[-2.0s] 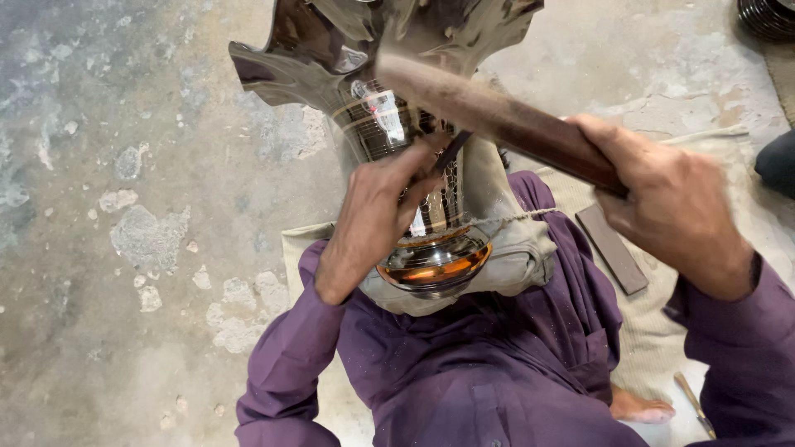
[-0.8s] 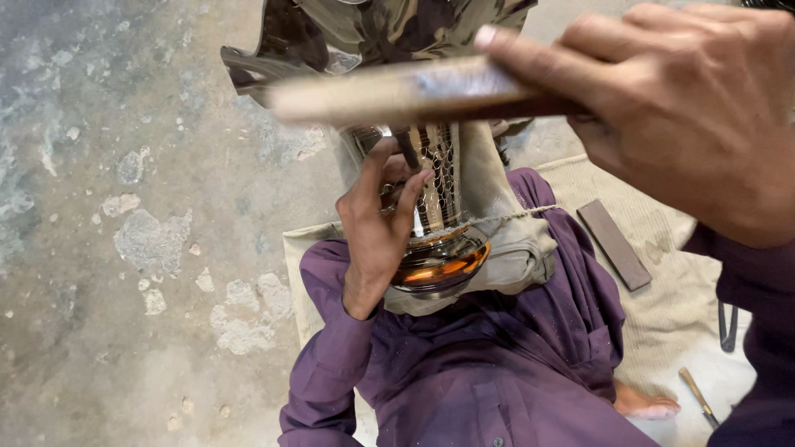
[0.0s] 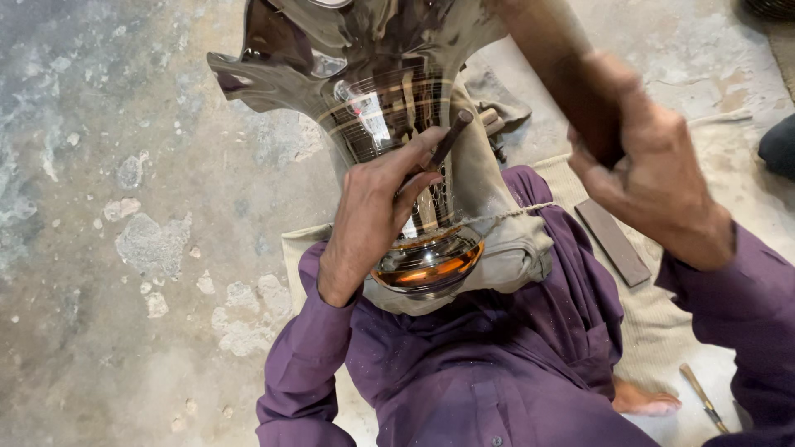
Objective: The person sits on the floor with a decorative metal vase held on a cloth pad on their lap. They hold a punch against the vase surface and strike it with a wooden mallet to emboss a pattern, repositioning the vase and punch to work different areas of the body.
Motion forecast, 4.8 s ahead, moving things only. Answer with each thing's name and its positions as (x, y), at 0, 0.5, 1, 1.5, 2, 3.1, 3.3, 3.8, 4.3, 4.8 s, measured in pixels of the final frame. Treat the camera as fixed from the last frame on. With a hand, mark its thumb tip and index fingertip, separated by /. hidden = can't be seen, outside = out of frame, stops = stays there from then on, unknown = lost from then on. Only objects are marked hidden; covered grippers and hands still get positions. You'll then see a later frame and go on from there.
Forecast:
flat wooden mallet stick: (559, 60) (502, 96) (471, 107) (452, 111) (557, 57) (560, 213) (568, 212) (561, 229) (600, 203) (620, 159)
dark metal punch: (447, 142) (410, 148) (410, 152) (405, 158) (444, 139) (484, 163) (485, 173) (486, 186) (484, 178) (481, 162)
left hand: (436, 178)/(439, 129) (420, 178)/(398, 136) (418, 177)/(400, 142) (420, 175)/(397, 144) (440, 174)/(437, 122) (454, 184)/(492, 149) (454, 184)/(496, 158) (455, 191)/(501, 173) (455, 191)/(494, 164) (446, 184)/(486, 142)
right hand: (568, 125)/(581, 48) (585, 141)/(573, 77) (591, 122)/(534, 57) (571, 93)/(506, 63) (583, 125)/(590, 70) (545, 271)/(566, 236) (539, 288)/(589, 240) (512, 289)/(537, 264) (534, 261)/(567, 240) (552, 244)/(583, 217)

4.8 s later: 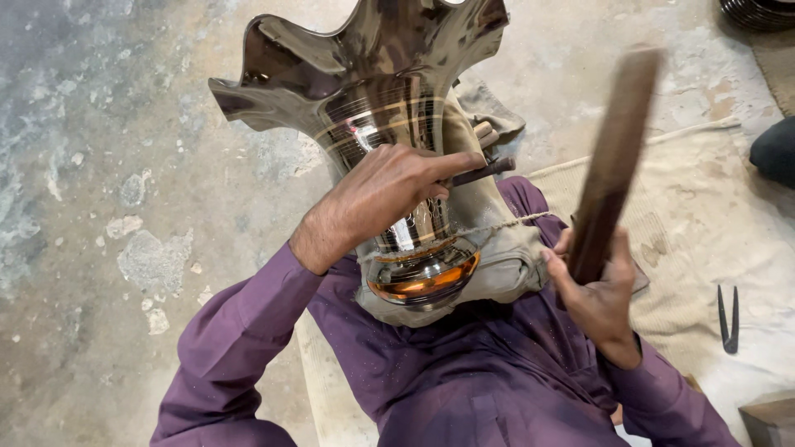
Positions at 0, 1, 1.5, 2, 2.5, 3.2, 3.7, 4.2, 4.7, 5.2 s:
flat wooden mallet stick: (614, 168) (598, 169) (663, 127) (583, 142) (532, 155) (605, 46) (451, 68) (333, 71) (336, 75) (494, 46)
dark metal punch: (477, 174) (458, 166) (446, 147) (475, 175) (469, 172) (419, 140) (392, 154) (375, 173) (377, 162) (414, 140)
left hand: (443, 196)/(481, 154) (438, 198)/(456, 146) (433, 186)/(446, 126) (445, 200)/(483, 159) (429, 190)/(466, 149) (420, 175)/(411, 126) (411, 176)/(381, 140) (405, 182)/(364, 159) (405, 178)/(365, 149) (419, 173)/(403, 127)
right hand: (551, 253)/(580, 226) (578, 240)/(599, 205) (576, 227)/(611, 179) (549, 227)/(573, 207) (548, 232)/(563, 213) (567, 133)/(589, 56) (573, 103)/(536, 33) (535, 92)/(463, 26) (520, 78)/(448, 30) (569, 100)/(552, 32)

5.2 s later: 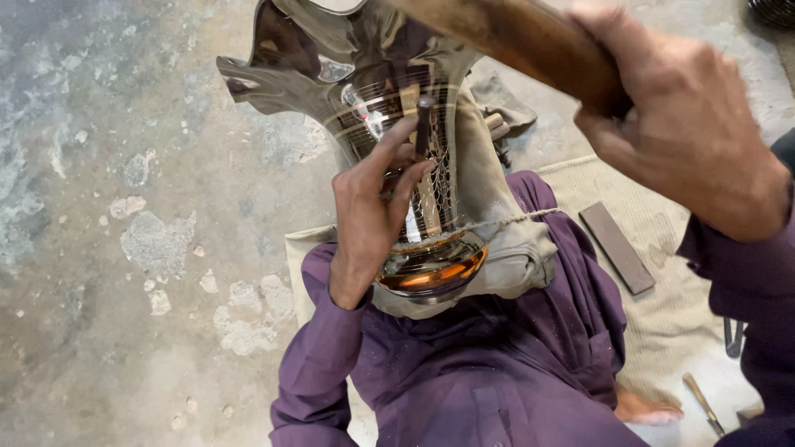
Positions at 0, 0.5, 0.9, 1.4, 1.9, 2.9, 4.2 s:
flat wooden mallet stick: (512, 35) (569, 98) (595, 87) (641, 86) (642, 157) (572, 182) (515, 67)
dark metal punch: (424, 129) (463, 139) (464, 146) (462, 153) (477, 141) (492, 176) (422, 131)
left hand: (427, 164)/(413, 115) (445, 173)/(459, 120) (446, 179)/(461, 130) (440, 185)/(456, 141) (454, 175)/(483, 123) (458, 175)/(494, 163) (430, 158)/(412, 116)
right hand: (586, 94)/(573, 21) (589, 162)/(592, 121) (582, 143)/(595, 124) (579, 171)/(593, 145) (567, 231)/(587, 212) (538, 252)/(560, 235) (614, 113)/(596, 42)

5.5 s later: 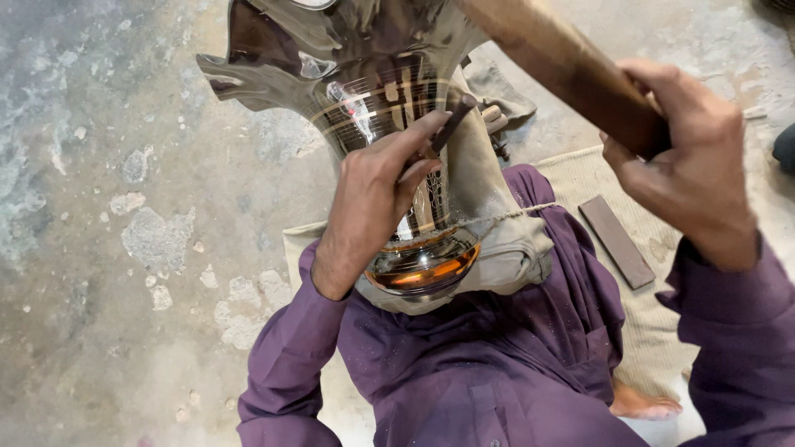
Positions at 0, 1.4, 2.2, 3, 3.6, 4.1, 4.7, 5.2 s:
flat wooden mallet stick: (562, 62) (621, 96) (502, 44) (557, 49) (520, 101) (577, 91) (525, 127) (573, 123)
dark metal punch: (448, 128) (482, 148) (409, 126) (438, 116) (460, 134) (466, 132) (473, 148) (470, 130)
left hand: (440, 163)/(442, 110) (444, 172)/(479, 127) (418, 155)/(396, 109) (430, 154)/(427, 99) (438, 168)/(458, 117) (443, 165)/(467, 110) (443, 175)/(471, 134) (445, 166)/(478, 105)
right hand: (605, 125)/(614, 74) (566, 175)/(579, 148) (586, 103)/(595, 28) (579, 99)/(575, 42) (593, 158)/(589, 118) (580, 173)/(614, 128) (556, 198)/(563, 169) (552, 241)/(600, 190)

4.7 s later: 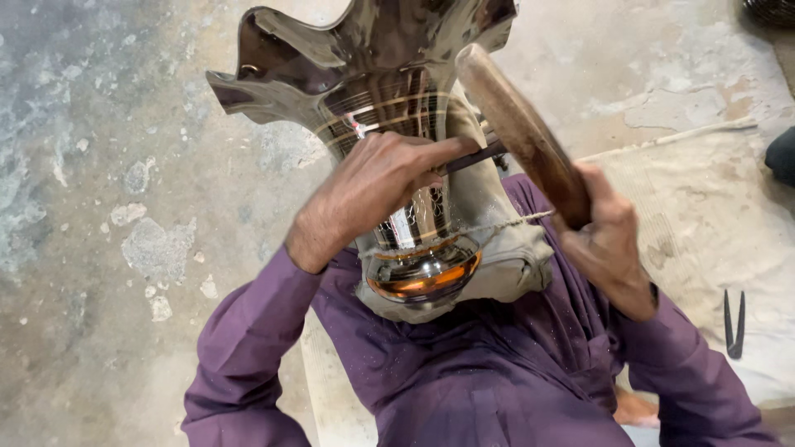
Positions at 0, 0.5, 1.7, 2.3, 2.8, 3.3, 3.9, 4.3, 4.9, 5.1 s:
flat wooden mallet stick: (523, 137) (570, 132) (607, 188) (613, 101) (624, 79) (612, 56) (484, 101) (607, 45) (584, 43) (566, 95)
dark metal punch: (472, 158) (470, 140) (487, 173) (466, 141) (462, 136) (449, 130) (429, 139) (426, 126) (429, 127) (405, 135)
left hand: (444, 184)/(471, 143) (445, 175)/(478, 116) (454, 170)/(492, 153) (440, 173)/(462, 122) (439, 168)/(457, 117) (436, 163)/(438, 111) (429, 163)/(422, 118) (423, 165)/(415, 116) (425, 170)/(420, 123) (414, 148)/(406, 111)
right hand: (554, 206)/(560, 177) (551, 249)/(597, 198) (532, 251)/(557, 236) (561, 205)/(589, 178) (575, 172)/(603, 149) (570, 152)/(598, 119) (585, 154)/(589, 116) (609, 135)/(641, 54) (597, 114)/(607, 21) (630, 143)/(609, 67)

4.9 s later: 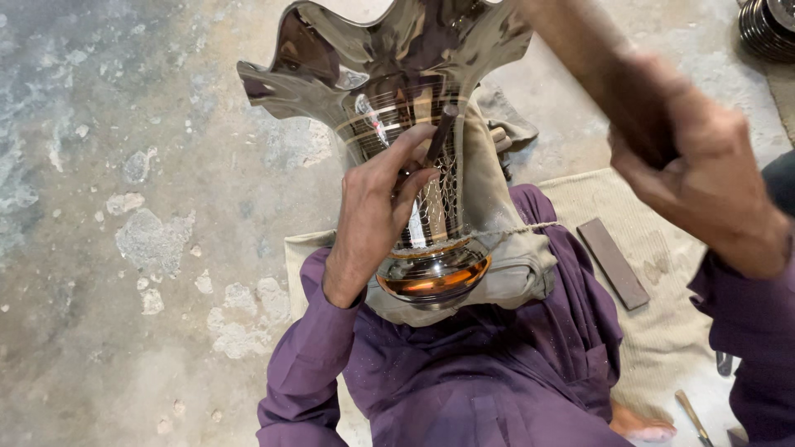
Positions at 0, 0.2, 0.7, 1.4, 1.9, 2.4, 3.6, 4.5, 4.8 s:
flat wooden mallet stick: (596, 62) (574, 111) (618, 101) (589, 167) (628, 80) (629, 38) (445, 97) (430, 59) (461, 39)
dark metal punch: (440, 134) (415, 140) (454, 133) (486, 165) (471, 138) (427, 135) (398, 157) (403, 135) (413, 139)
left hand: (432, 176)/(431, 129) (423, 153)/(418, 117) (441, 171)/(454, 114) (450, 183)/(490, 150) (444, 170)/(466, 124) (432, 162)/(417, 120) (424, 165)/(387, 145) (417, 163)/(390, 123) (419, 171)/(405, 127)
right hand: (605, 130)/(620, 42) (632, 160)/(618, 87) (610, 198)/(663, 129) (611, 196)/(637, 166) (623, 147)/(657, 88) (643, 102)/(685, 5) (591, 52)/(530, 9) (573, 82)/(529, 23) (596, 84)/(582, 17)

